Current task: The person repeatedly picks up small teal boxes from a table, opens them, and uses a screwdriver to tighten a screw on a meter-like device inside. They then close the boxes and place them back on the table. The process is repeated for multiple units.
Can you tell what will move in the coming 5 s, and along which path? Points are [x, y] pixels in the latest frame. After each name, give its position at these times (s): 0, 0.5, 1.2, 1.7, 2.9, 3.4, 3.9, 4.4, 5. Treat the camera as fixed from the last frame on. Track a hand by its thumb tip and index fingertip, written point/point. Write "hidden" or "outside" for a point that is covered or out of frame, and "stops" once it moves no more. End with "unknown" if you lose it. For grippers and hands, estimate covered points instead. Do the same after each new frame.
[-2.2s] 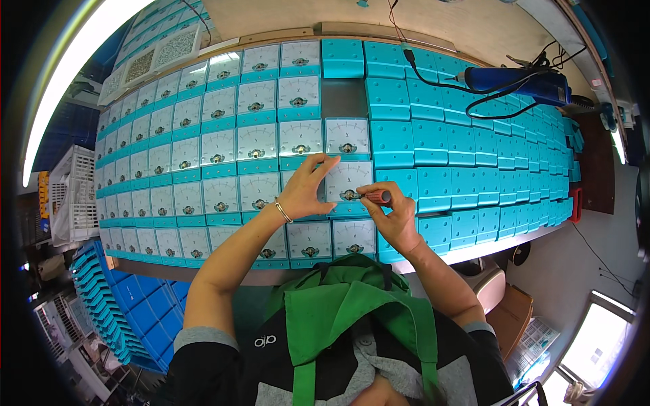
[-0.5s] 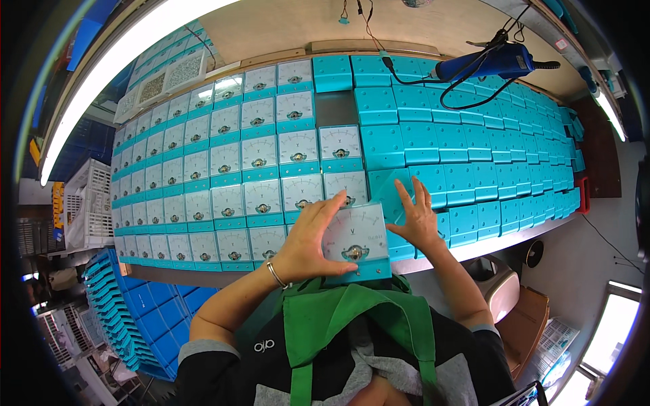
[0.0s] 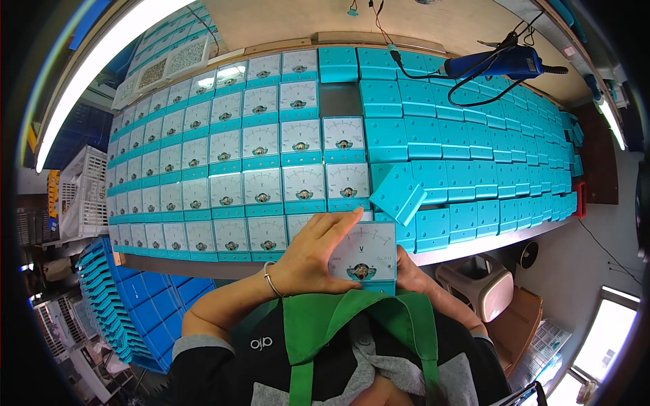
white-dial voltmeter panel: [363, 257] [364, 259] [364, 258] [333, 243] [333, 196] hidden hidden hidden hidden
teal meter housing: [397, 195] [397, 195] [397, 195] [399, 194] [352, 193] [327, 90] [343, 96] stops
white-dial voltmeter panel: [343, 138] [343, 138] [343, 138] [343, 138] [343, 138] [343, 138] [349, 137] [379, 201] [371, 248]
teal meter housing: hidden hidden hidden hidden hidden hidden hidden [402, 215] [417, 204]
left hand: [355, 285]/[362, 210] [356, 287]/[367, 214] [356, 287]/[367, 213] [330, 261]/[339, 218] [353, 223]/[339, 169] [314, 90]/[305, 70] [337, 157]/[351, 119] [359, 221]/[368, 165] [355, 274]/[377, 207]
right hand: [367, 277]/[359, 269] [370, 279]/[363, 268] [369, 276]/[361, 264] [398, 224]/[406, 189] [343, 244]/[365, 195] [379, 225]/[389, 197] [378, 225]/[385, 198] [409, 200]/[376, 201] [374, 267]/[370, 244]

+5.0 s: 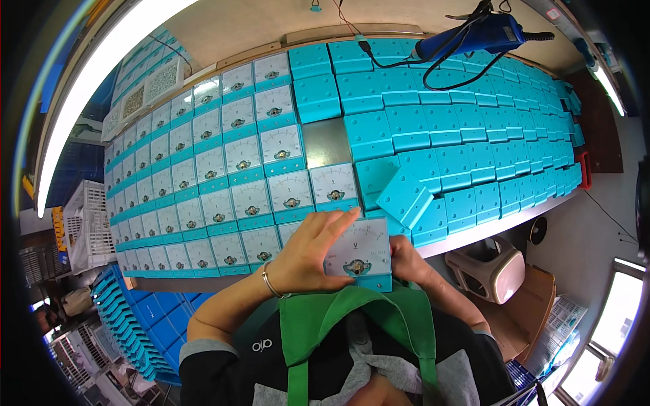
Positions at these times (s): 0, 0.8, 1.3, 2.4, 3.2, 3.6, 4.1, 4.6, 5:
red-handled screwdriver: hidden hidden hidden hidden hidden [392, 198] [392, 212] hidden hidden
white-dial voltmeter panel: [359, 253] [363, 270] [363, 268] [333, 233] hidden hidden hidden hidden hidden
teal meter housing: [403, 199] [403, 199] [403, 199] [363, 225] [349, 220] [312, 131] [323, 139] stops
white-dial voltmeter panel: [333, 186] [333, 186] [333, 186] [333, 186] [333, 186] [333, 186] [335, 187] [353, 218] [354, 242]
left hand: [346, 279]/[357, 212] [353, 296]/[367, 229] unknown
right hand: [370, 267]/[364, 245] [369, 284]/[361, 274] [370, 283]/[361, 275] [374, 248]/[364, 215] [362, 226]/[367, 201] [375, 197]/[384, 170] [377, 211]/[377, 191] [396, 211]/[370, 204] [369, 254]/[364, 240]

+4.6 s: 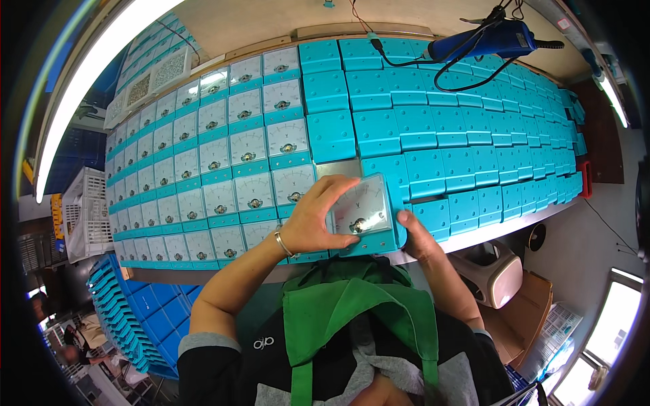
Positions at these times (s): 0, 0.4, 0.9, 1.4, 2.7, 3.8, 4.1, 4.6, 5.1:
red-handled screwdriver: hidden hidden hidden hidden hidden [375, 194] [398, 206] [404, 231] hidden
white-dial voltmeter panel: [363, 213] [361, 238] [362, 259] [364, 264] [289, 252] hidden hidden hidden hidden
teal meter housing: [396, 211] [400, 199] [400, 199] [400, 199] [372, 214] [339, 213] [340, 183] [336, 189] [336, 189]
white-dial voltmeter panel: [348, 235] [348, 235] [348, 235] [348, 235] [348, 235] [348, 235] [348, 235] [349, 234] [355, 255]
left hand: [351, 241]/[356, 181] [352, 268]/[359, 201] [353, 286]/[364, 222] [355, 288]/[364, 225] [321, 237]/[316, 186] [322, 226]/[313, 191] [324, 179]/[320, 150] [342, 247]/[350, 209] [340, 270]/[342, 203]
right hand: [402, 209]/[375, 202] [373, 252]/[368, 238] [371, 278]/[362, 269] [370, 281]/[362, 270] [393, 219]/[381, 203] [354, 205]/[360, 181] [384, 202]/[382, 190] [394, 231]/[393, 228] [396, 234]/[373, 216]

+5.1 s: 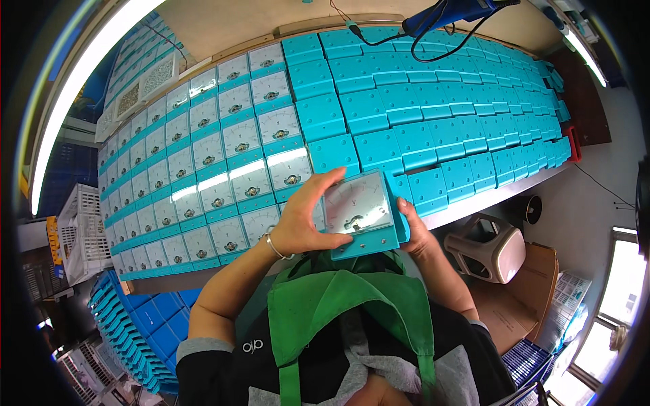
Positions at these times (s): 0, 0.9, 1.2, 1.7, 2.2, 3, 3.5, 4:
red-handled screwdriver: hidden hidden hidden hidden hidden [389, 213] [383, 216] [367, 250]
white-dial voltmeter panel: [361, 213] [352, 249] [354, 249] [350, 248] [350, 231] [344, 207] stops
teal meter housing: [397, 206] [395, 183] stops
left hand: [346, 241]/[341, 171] [346, 277]/[356, 209] unknown
right hand: [396, 200]/[370, 191] [364, 270]/[353, 253] [362, 266]/[352, 254] [363, 267]/[353, 253] [374, 240]/[366, 222] [371, 215]/[391, 196] [364, 221]/[379, 205] [367, 255]/[346, 238]

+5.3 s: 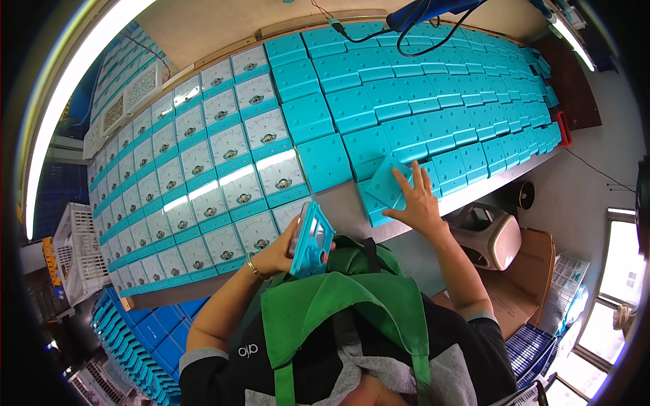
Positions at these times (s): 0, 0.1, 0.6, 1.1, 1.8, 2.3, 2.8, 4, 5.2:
red-handled screwdriver: hidden hidden hidden hidden [390, 222] [347, 227] [325, 224] [359, 201] hidden
white-dial voltmeter panel: [311, 241] [307, 249] [321, 223] [318, 204] hidden hidden hidden hidden hidden
teal meter housing: [392, 183] [388, 183] [350, 217] [336, 206] [342, 226] [327, 222] stops
white-dial voltmeter panel: [289, 215] [289, 215] [289, 215] [289, 215] [289, 215] [289, 215] [295, 225] [284, 227] [286, 270]
left hand: [305, 271]/[312, 208] [285, 269]/[316, 208] [319, 215]/[318, 180] [343, 234]/[320, 174] [333, 219]/[317, 195] [295, 242]/[284, 203] [298, 241]/[289, 201] [298, 244]/[271, 194] [302, 289]/[274, 230]
right hand: [395, 199]/[399, 167] [387, 210]/[394, 171] [362, 230]/[352, 204] [332, 248]/[354, 187] [376, 226]/[375, 205] [334, 233]/[335, 223] [318, 231]/[317, 221] [349, 197]/[341, 189] [321, 275]/[313, 269]

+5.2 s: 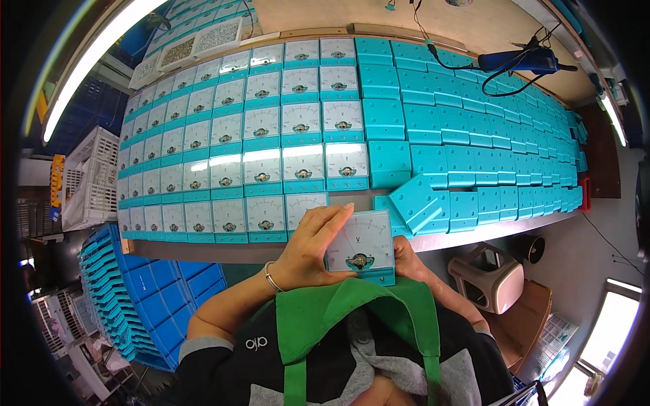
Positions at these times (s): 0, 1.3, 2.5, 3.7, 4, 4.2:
white-dial voltmeter panel: [360, 247] [329, 232] hidden hidden hidden hidden
teal meter housing: [415, 203] [412, 197] [354, 223] [352, 204] [351, 199] [351, 199]
white-dial voltmeter panel: [346, 165] [346, 165] [346, 165] [364, 206] [360, 242] [362, 249]
left hand: [350, 274]/[352, 208] [314, 257]/[328, 212] [341, 230]/[336, 201] [351, 233]/[352, 164] [350, 266]/[361, 198] [352, 275]/[368, 207]
right hand: [367, 266]/[361, 258] [401, 226]/[417, 188] [382, 219]/[402, 189] [395, 206]/[387, 182] [384, 230]/[392, 200] [366, 267]/[359, 256]

